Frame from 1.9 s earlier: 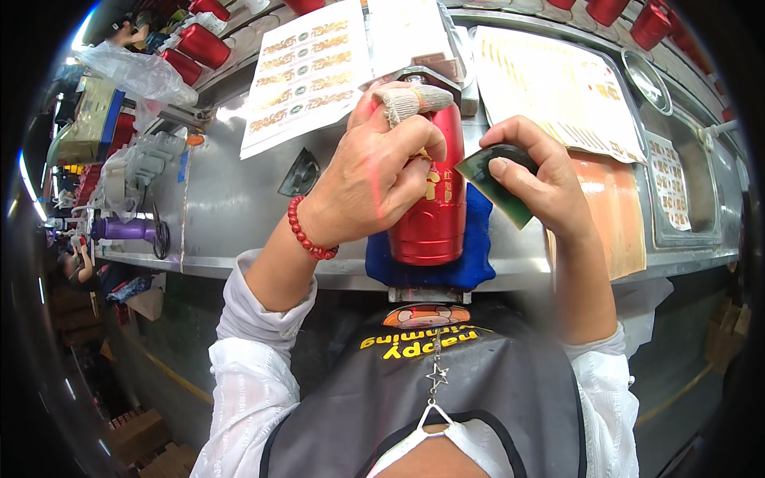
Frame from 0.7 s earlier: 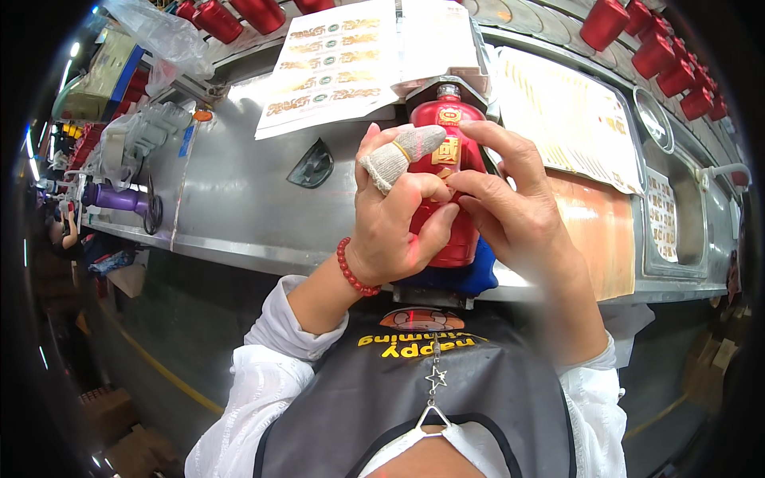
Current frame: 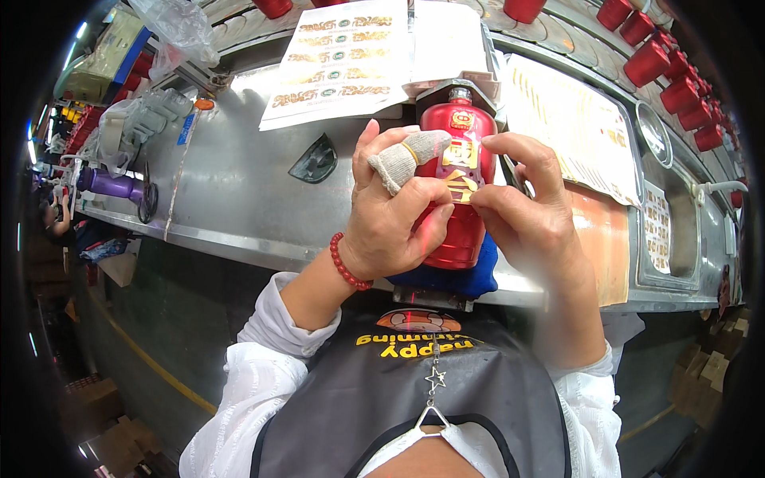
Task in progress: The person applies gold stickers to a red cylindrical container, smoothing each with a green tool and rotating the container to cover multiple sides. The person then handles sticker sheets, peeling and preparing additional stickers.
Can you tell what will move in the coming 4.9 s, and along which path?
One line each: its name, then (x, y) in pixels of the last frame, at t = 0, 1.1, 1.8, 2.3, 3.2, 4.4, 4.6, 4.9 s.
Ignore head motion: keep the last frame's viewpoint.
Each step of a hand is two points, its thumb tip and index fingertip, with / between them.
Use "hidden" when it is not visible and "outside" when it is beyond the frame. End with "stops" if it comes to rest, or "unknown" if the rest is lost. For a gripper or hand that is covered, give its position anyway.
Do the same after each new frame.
green squeegee card: hidden (527, 204) (512, 213) (502, 219) (497, 218) (542, 203) hidden hidden
left hand: (441, 204)/(444, 195) (443, 192)/(422, 140) (451, 193)/(423, 133) (442, 247)/(461, 170) (474, 142)/(499, 119) (453, 267)/(482, 205) (456, 291)/(484, 246) (414, 267)/(437, 221)
right hand: (484, 206)/(484, 196) (505, 223)/(490, 208) (501, 222)/(476, 191) (510, 203)/(515, 178) (504, 196)/(500, 184) (545, 206)/(544, 176) (546, 74)/(528, 61) (422, 22)/(392, 21)

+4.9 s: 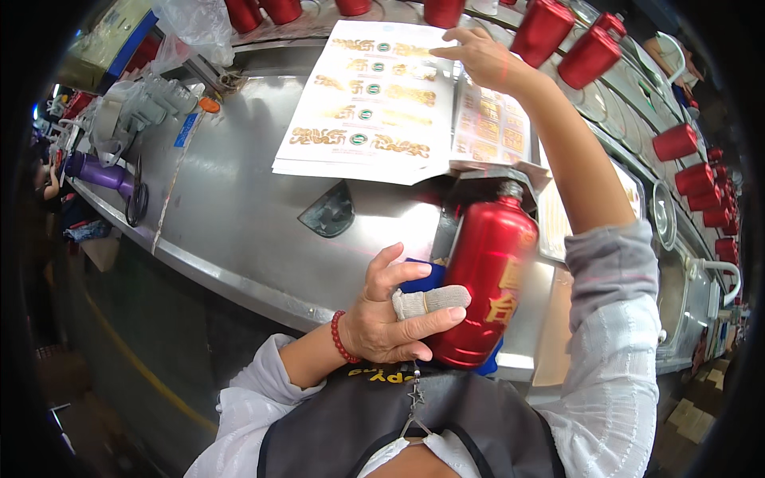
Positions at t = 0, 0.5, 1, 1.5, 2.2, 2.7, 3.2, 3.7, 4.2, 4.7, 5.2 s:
green squeegee card: hidden hidden hidden (564, 351) (545, 328) (538, 323) (540, 313) (518, 331) (517, 332) (514, 342) (512, 337)
gold dragon band sticker with green emblem: (384, 48) (411, 39) (433, 87) (477, 371) (488, 342) (488, 337) (484, 331) (489, 340) (489, 340) (486, 334) (483, 332)
left hand: (432, 362)/(459, 316) (434, 340)/(457, 292) (394, 105)/(373, 19) (448, 331)/(434, 329) (452, 316)/(434, 311) (453, 317)/(433, 310) (445, 291)/(428, 270) (478, 318)/(461, 253) (485, 324)/(466, 247) (467, 339)/(446, 245) (454, 365)/(439, 251)
right hand: (468, 61)/(436, 53) (450, 36)/(464, 34) (460, 25)/(493, 26) (537, 341)/(545, 344) (521, 319)/(527, 325) (514, 314)/(521, 319) (524, 305)/(524, 297) (499, 338)/(497, 319) (496, 339)/(498, 320) (477, 347)/(494, 329) (474, 345)/(493, 324)

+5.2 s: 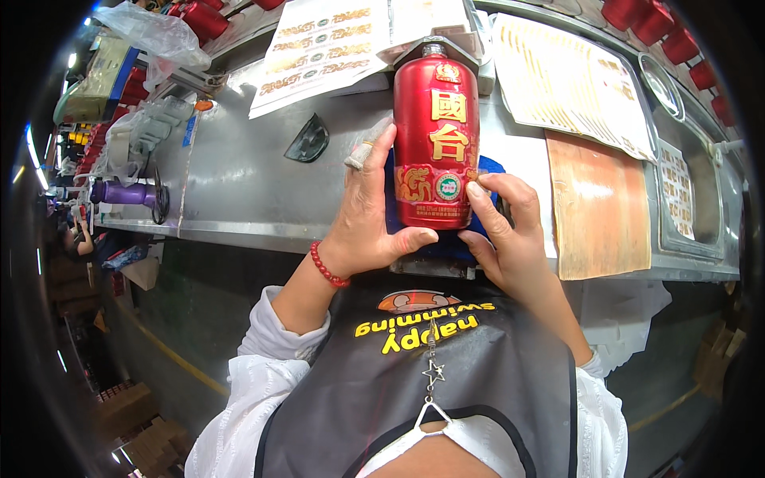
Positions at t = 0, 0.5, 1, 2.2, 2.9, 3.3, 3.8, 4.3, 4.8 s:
green squeegee card: (503, 207) hidden hidden hidden (507, 201) (543, 189) (533, 186) (522, 183) (494, 197)
gold dragon band sticker with green emblem: (448, 186) (463, 186) (468, 185) (465, 179) (421, 183) (434, 182) stops
left hand: (440, 244)/(387, 127) (425, 182)/(396, 117) (437, 173)/(400, 114) (436, 234)/(400, 168) (443, 229)/(392, 147) (452, 228)/(407, 137) (451, 227)/(405, 139) (440, 229)/(394, 147) (444, 174)/(455, 158)
right hand: (470, 231)/(466, 186) (477, 224)/(463, 188) (482, 226)/(466, 187) (486, 226)/(477, 185) (467, 228)/(463, 185) (528, 195)/(529, 154) (493, 217)/(471, 180) (523, 160)/(522, 139) (492, 178)/(482, 162)

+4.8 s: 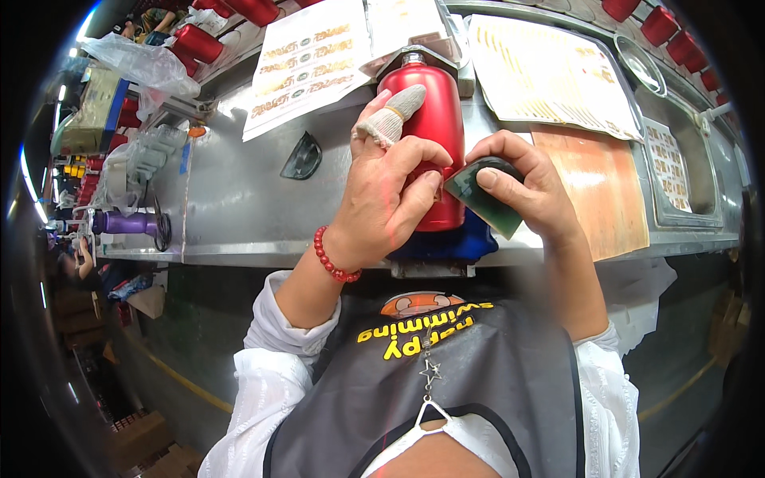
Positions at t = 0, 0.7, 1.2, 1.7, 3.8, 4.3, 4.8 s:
green squeegee card: (483, 194) (465, 188) (451, 184) (446, 226) (502, 174) (443, 216) (481, 227)
left hand: (432, 177)/(441, 161) (428, 234)/(408, 168) (434, 226)/(388, 152) (427, 218)/(382, 138) (401, 89)/(422, 56) (426, 230)/(384, 141) (420, 226)/(371, 142)
right hand: (479, 176)/(468, 162) (455, 184)/(464, 185) (452, 164)/(461, 138) (457, 235)/(450, 212) (499, 155)/(503, 150) (464, 241)/(449, 225) (470, 229)/(475, 210)

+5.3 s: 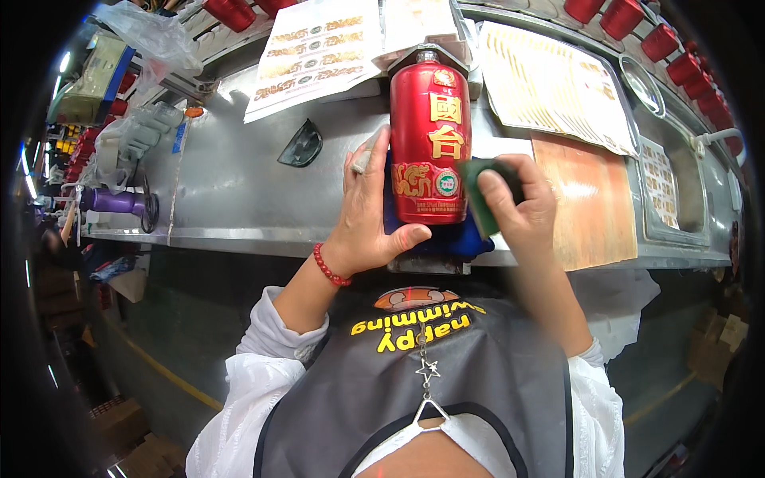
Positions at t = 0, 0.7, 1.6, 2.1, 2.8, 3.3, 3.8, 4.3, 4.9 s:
green squeegee card: (485, 191) (482, 196) (432, 180) hidden hidden hidden hidden hidden hidden
gold dragon band sticker with green emblem: (445, 183) (426, 179) (440, 181) (448, 182) (448, 202) (448, 184) (448, 184) (448, 184) (454, 183)
thin gold strip sticker: hidden hidden hidden hidden hidden (489, 34) (505, 126) (482, 213) (482, 207)
left hand: (433, 228)/(382, 131) (439, 226)/(389, 125) (432, 220)/(396, 128) (426, 227)/(391, 150) (427, 233)/(394, 155) (414, 231)/(372, 140) (431, 170)/(433, 181) (408, 214)/(398, 223) (441, 238)/(405, 149)
right hand: (482, 177)/(491, 169) (481, 174)/(486, 174) (432, 167)/(438, 149) (621, 150)/(607, 134) (495, 31)/(495, 28) (502, 11)/(509, 10) (610, 110)/(610, 98) (560, 217)/(565, 220) (556, 213)/(543, 178)

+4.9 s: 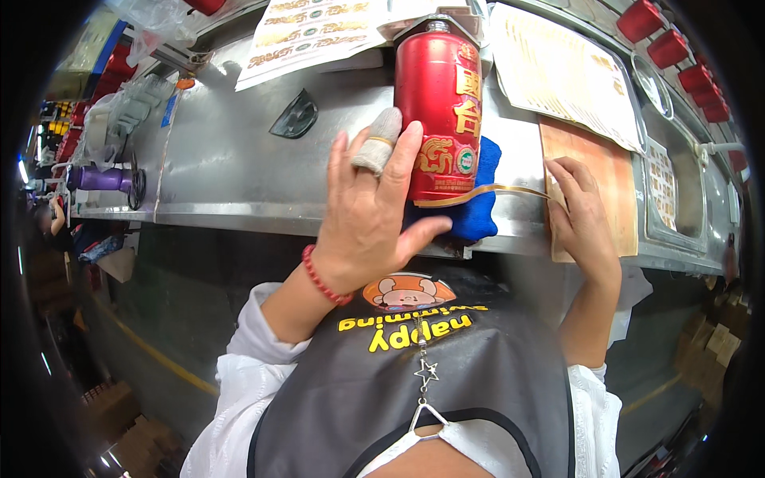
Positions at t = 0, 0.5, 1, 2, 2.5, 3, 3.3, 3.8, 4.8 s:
green squeegee card: hidden (588, 195) (611, 195) hidden hidden hidden hidden hidden hidden
gold dragon band sticker with green emblem: (461, 160) (438, 158) (441, 157) (444, 158) (435, 157) (446, 158) (444, 158) (450, 157) (448, 163)
thin gold strip sticker: (484, 190) (480, 193) (465, 195) (448, 198) (434, 197) (448, 199) (458, 199) (449, 198) (465, 203)
left hand: (441, 220)/(408, 122) (403, 171)/(391, 112) (424, 175)/(394, 107) (405, 169)/(388, 113) (397, 207)/(410, 180) (416, 206)/(405, 130) (433, 201)/(399, 114) (430, 203)/(423, 135) (438, 214)/(431, 137)
right hand: (561, 202)/(550, 165) (583, 203)/(574, 175) (597, 190)/(598, 164) (494, 220)/(460, 188) (481, 220)/(458, 183) (476, 211)/(487, 192) (481, 212)/(494, 191) (481, 207)/(484, 185) (500, 230)/(511, 224)

